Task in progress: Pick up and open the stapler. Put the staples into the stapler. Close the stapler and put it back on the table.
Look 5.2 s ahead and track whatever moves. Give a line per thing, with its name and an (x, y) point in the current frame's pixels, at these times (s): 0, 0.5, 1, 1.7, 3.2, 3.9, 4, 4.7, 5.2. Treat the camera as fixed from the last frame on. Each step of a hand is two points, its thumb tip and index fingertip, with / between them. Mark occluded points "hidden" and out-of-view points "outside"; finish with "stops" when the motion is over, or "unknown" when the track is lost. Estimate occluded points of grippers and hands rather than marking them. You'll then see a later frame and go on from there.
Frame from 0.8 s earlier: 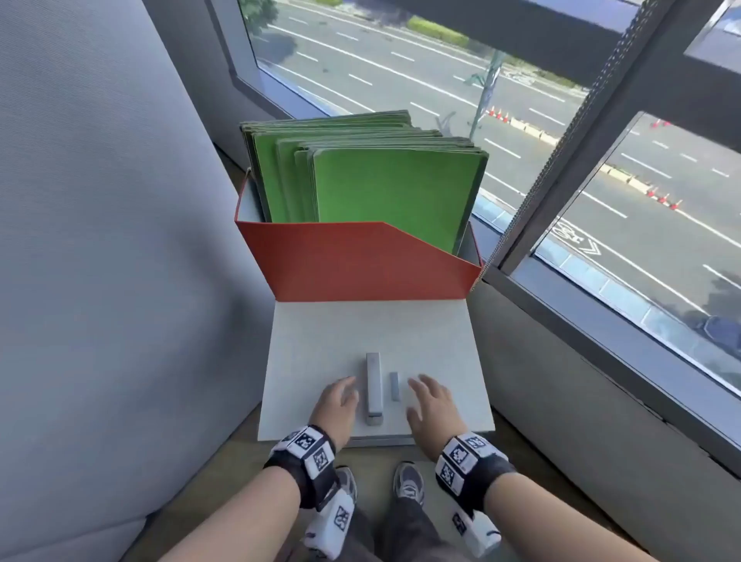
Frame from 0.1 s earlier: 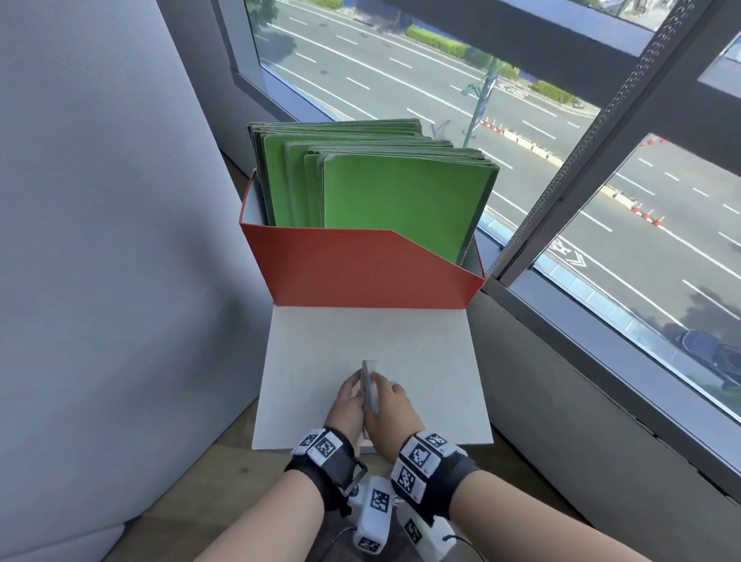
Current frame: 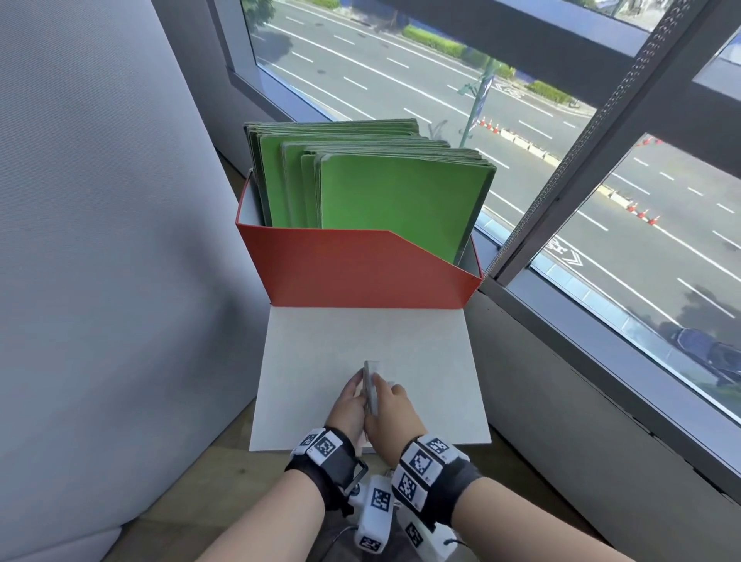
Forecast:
light grey stapler: (370, 388) (375, 381) (372, 388) (371, 389) (376, 378) (376, 376) (376, 375) (378, 376) (385, 383)
small silver strip of staples: (391, 395) (391, 395) (391, 395) (391, 395) (383, 368) hidden hidden hidden hidden
left hand: (371, 392)/(370, 371) (367, 366)/(391, 382) (365, 416)/(378, 379) (367, 412)/(377, 386) (376, 391)/(380, 373) (375, 392)/(378, 372) (374, 392)/(378, 370) (374, 400)/(380, 373) (382, 405)/(390, 384)
right hand: (375, 405)/(373, 372) (373, 410)/(371, 381) (369, 322)/(385, 333) (383, 308)/(383, 333) (387, 368)/(380, 362) (381, 376)/(372, 370) (379, 382)/(371, 369) (380, 401)/(376, 399) (395, 320)/(403, 312)

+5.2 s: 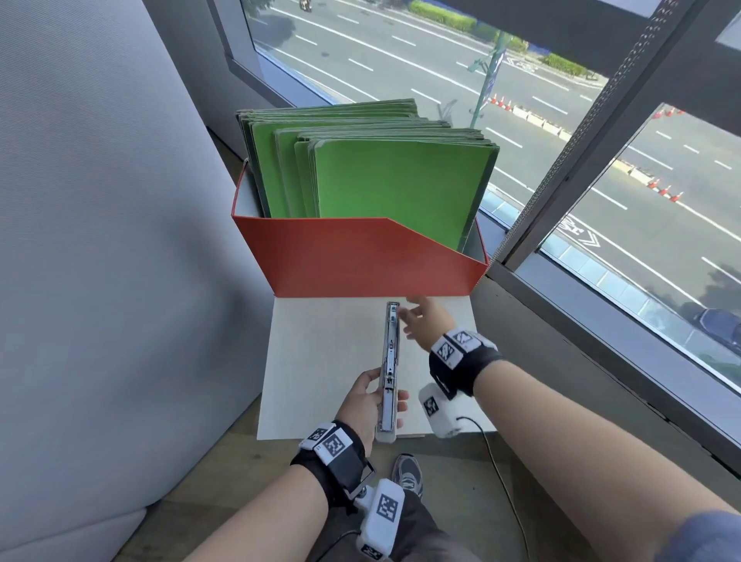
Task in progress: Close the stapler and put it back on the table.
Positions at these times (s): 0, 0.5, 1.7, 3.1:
light grey stapler: (389, 373) (375, 367) (377, 365) (376, 314)
left hand: (386, 394)/(393, 374) (371, 396)/(381, 370) (387, 355)/(376, 344) (359, 313)/(348, 314)
right hand: (398, 309)/(406, 301) (381, 304)/(377, 301) (380, 389)/(382, 384) (396, 306)/(397, 316)

